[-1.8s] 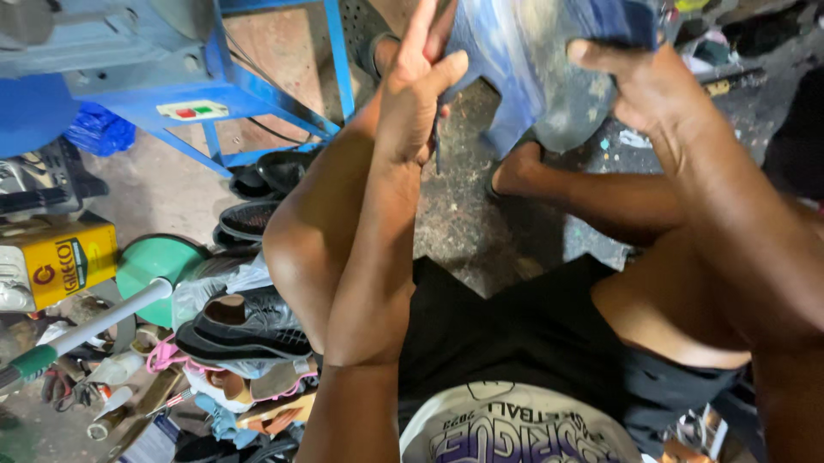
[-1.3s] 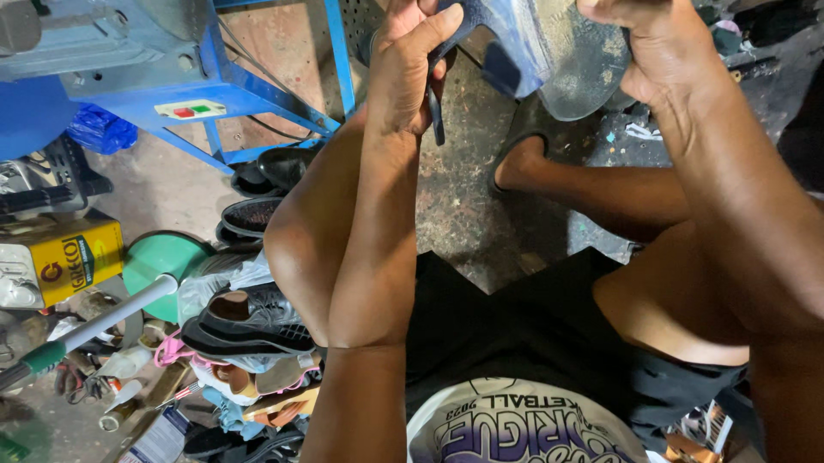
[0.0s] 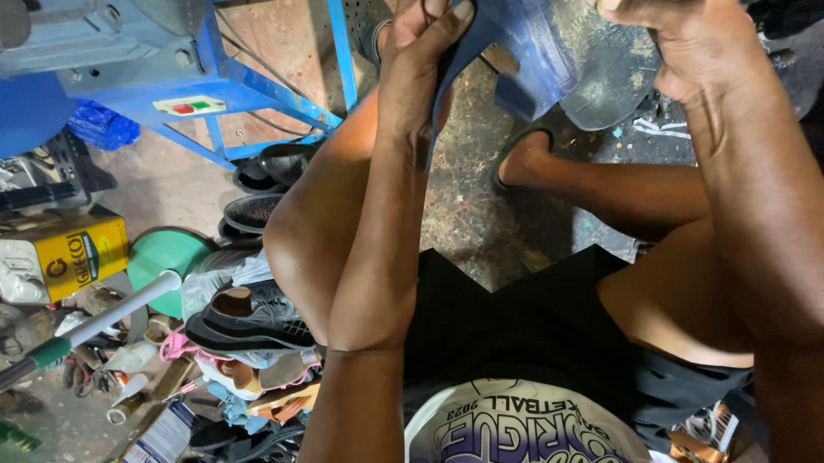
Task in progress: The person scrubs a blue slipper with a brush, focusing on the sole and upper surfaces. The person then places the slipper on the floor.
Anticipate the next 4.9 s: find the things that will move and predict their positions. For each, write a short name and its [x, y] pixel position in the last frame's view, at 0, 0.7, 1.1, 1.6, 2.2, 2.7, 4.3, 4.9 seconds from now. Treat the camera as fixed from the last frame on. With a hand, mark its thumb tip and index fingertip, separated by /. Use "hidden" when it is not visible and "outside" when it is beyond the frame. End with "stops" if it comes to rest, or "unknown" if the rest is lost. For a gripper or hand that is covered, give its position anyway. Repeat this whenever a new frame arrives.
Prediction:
blue strapped slipper: [573, 45] [564, 38] [570, 17] [561, 39] [537, 43] [538, 50] [555, 28] [527, 130]
left hand: [465, 12]/outside [465, 24]/outside outside [471, 64]/outside [460, 59]/outside [453, 41]/outside outside [485, 71]/[465, 61]
right hand: [607, 24]/outside [607, 1]/outside outside [591, 14]/outside outside outside unknown

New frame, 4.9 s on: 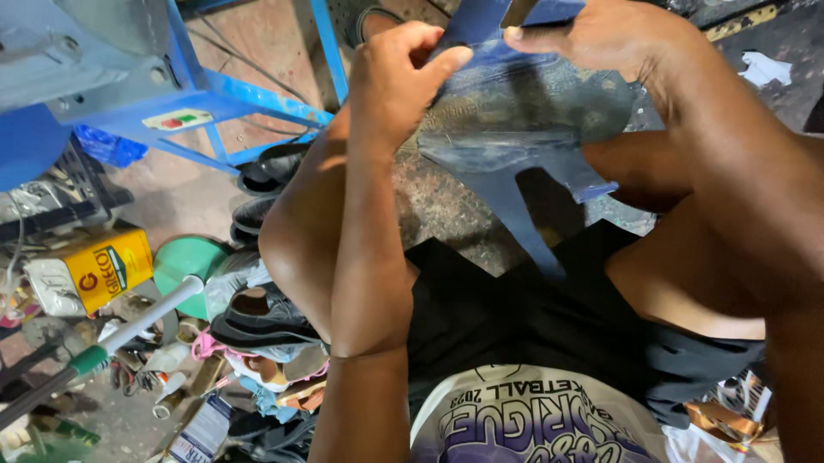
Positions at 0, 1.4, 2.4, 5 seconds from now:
blue strapped slipper: [515, 105] [465, 24] [490, 3] hidden
left hand: [462, 49]/[441, 41] outside/[407, 6] outside unknown
right hand: [508, 47]/[519, 28] outside outside unknown

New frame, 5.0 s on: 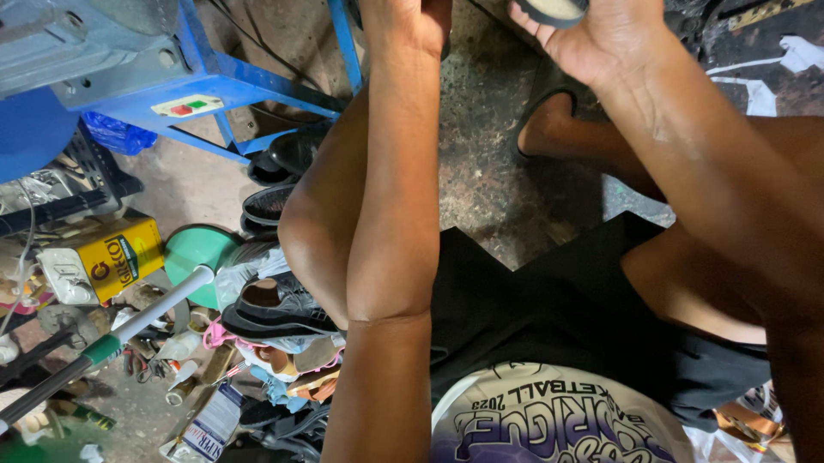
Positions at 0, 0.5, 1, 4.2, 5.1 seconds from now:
blue strapped slipper: hidden hidden [493, 18] [375, 13] [413, 22]

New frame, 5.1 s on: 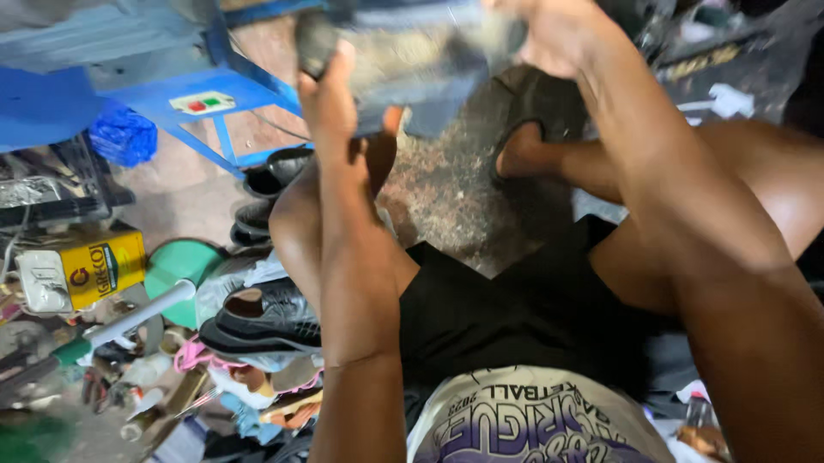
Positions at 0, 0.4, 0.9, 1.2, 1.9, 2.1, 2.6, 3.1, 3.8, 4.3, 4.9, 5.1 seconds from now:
blue strapped slipper: [406, 54] [507, 111] [523, 139] [501, 130] [429, 37] [422, 31] [439, 50] [426, 49] [457, 40] [465, 40] [449, 54] [442, 47]
left hand: [343, 40]/[335, 37] [391, 47]/[402, 34] [532, 103]/[524, 88] [459, 115]/[453, 73] outside outside outside [352, 13]/outside outside outside [371, 15]/outside [356, 2]/outside
right hand: outside [576, 130]/[545, 112] [547, 134]/[563, 70] [509, 105]/[503, 80] outside outside outside outside outside outside [476, 15]/outside outside

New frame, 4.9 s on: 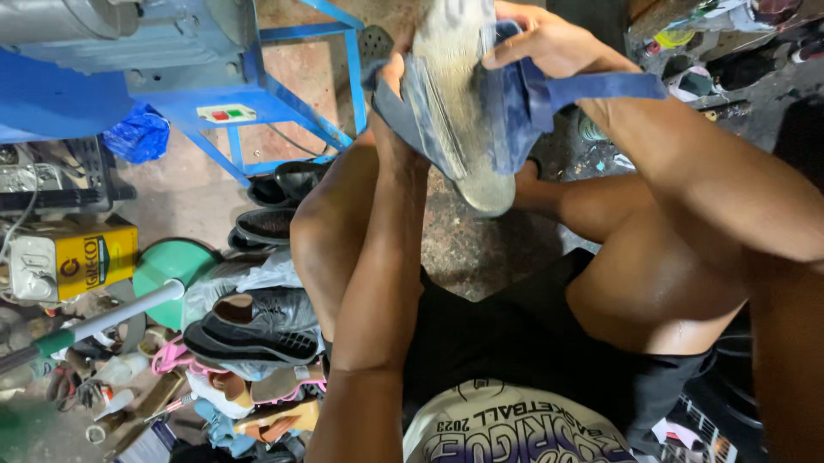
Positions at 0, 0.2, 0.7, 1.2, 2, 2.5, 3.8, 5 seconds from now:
blue strapped slipper: [463, 96] [458, 89] [478, 67] [474, 69] [426, 87] [440, 95] [474, 136] [467, 86]
left hand: [396, 55]/[417, 18] [384, 43]/[405, 7] [405, 86]/[423, 77] [425, 94]/[420, 101] [388, 101]/[387, 152] [399, 121]/[401, 109] [443, 96]/[431, 111] [410, 45]/[428, 30]
right hand: [491, 65]/[465, 33] [483, 41]/[481, 26] [516, 6]/[515, 10] [513, 8]/[527, 14] [463, 27]/[459, 13] [484, 55]/[465, 33] [517, 84]/[503, 47] [475, 36]/[473, 29]

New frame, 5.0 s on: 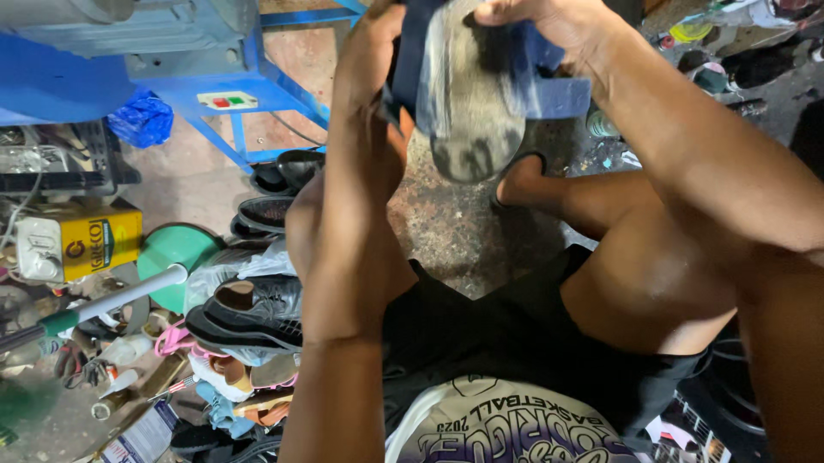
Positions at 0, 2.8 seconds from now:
blue strapped slipper: [474, 77] [487, 204]
left hand: [416, 34]/[435, 19] [408, 153]/[391, 132]
right hand: [484, 25]/[482, 18] [389, 83]/[381, 81]

